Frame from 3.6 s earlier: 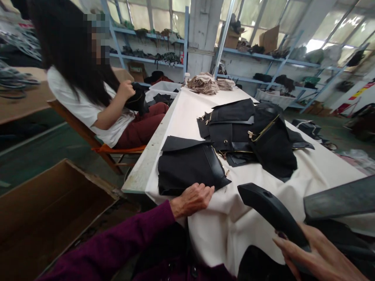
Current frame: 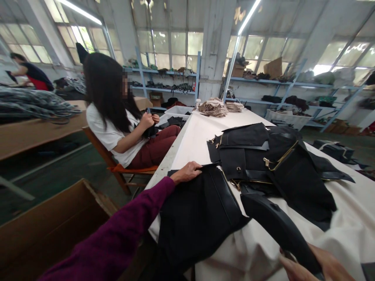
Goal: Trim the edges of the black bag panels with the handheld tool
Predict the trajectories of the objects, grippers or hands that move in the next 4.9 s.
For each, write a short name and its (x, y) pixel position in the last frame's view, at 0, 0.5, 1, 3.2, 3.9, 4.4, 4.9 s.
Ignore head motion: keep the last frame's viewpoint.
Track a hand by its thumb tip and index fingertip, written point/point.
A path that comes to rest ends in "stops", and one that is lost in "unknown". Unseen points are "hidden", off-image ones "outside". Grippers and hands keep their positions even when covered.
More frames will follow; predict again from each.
black handheld trimming tool: hidden hidden outside (301, 270) (241, 223) (221, 235) (198, 249)
black bag panel with gold clasp: (196, 215) (192, 194) (202, 203) (192, 203) (190, 205) (191, 203) (189, 204)
left hand: (200, 172)/(202, 175) (206, 192)/(216, 179) (222, 224)/(234, 207) (215, 208)/(217, 199) (209, 198)/(214, 202) (162, 196)/(169, 194) (166, 213)/(165, 213)

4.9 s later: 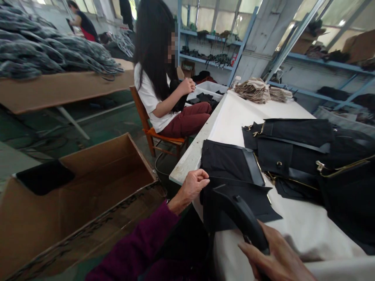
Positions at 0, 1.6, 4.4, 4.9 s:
black handheld trimming tool: (246, 220) (338, 256) hidden hidden
black bag panel with gold clasp: (233, 181) (230, 179) (227, 119) (227, 119)
black bag panel with gold zipper: (258, 140) (258, 140) (258, 153) (253, 175)
left hand: (210, 182)/(208, 181) (249, 214)/(262, 208) (247, 165)/(246, 169) (236, 174)/(238, 177)
right hand: (242, 240)/(247, 244) (330, 274)/outside unknown

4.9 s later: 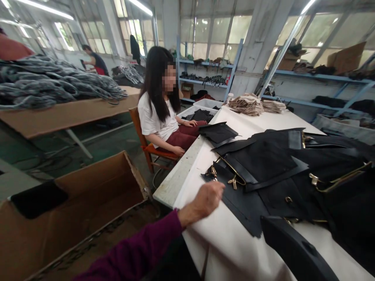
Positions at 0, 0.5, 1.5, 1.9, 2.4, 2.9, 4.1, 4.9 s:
black handheld trimming tool: hidden (261, 246) (292, 270) (292, 277) (285, 271) (284, 277) (238, 234) (273, 249)
black bag panel with gold zipper: (237, 191) (241, 196) (247, 208) (255, 209) (252, 205) (245, 208) (224, 197) (235, 199)
left hand: (220, 191)/(224, 194) (209, 192)/(213, 194) (222, 217)/(228, 221) (228, 224)/(228, 219) (223, 216)/(219, 207) (214, 201)/(214, 201) (204, 205)/(206, 210) (211, 192)/(215, 192)

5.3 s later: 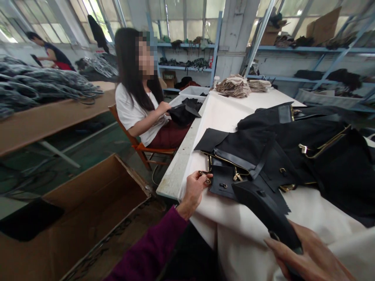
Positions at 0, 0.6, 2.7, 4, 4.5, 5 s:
black handheld trimming tool: (271, 214) (240, 211) (269, 220) hidden hidden hidden
black bag panel with gold zipper: (237, 180) (237, 180) (242, 186) (233, 184) (246, 72) (235, 164)
left hand: (209, 175)/(207, 176) (204, 174)/(209, 175) (214, 175)/(216, 175) (222, 192)/(225, 194) (231, 173)/(240, 161) (228, 188)/(229, 183)
right hand: (265, 234)/(277, 251) (235, 228)/(240, 229) (270, 243)/(272, 246) unknown

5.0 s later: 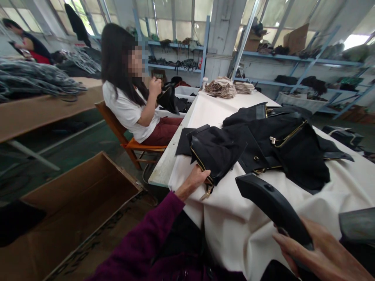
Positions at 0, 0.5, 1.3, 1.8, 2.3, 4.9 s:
black handheld trimming tool: hidden (249, 198) (253, 194) (250, 191) (242, 176) hidden
black bag panel with gold zipper: (217, 152) (217, 152) (217, 151) (213, 151) (218, 155) (227, 164)
left hand: (211, 172)/(212, 168) (216, 175)/(213, 162) (215, 175)/(212, 164) (200, 152)/(197, 150) (208, 163)/(207, 158) (214, 175)/(221, 170)

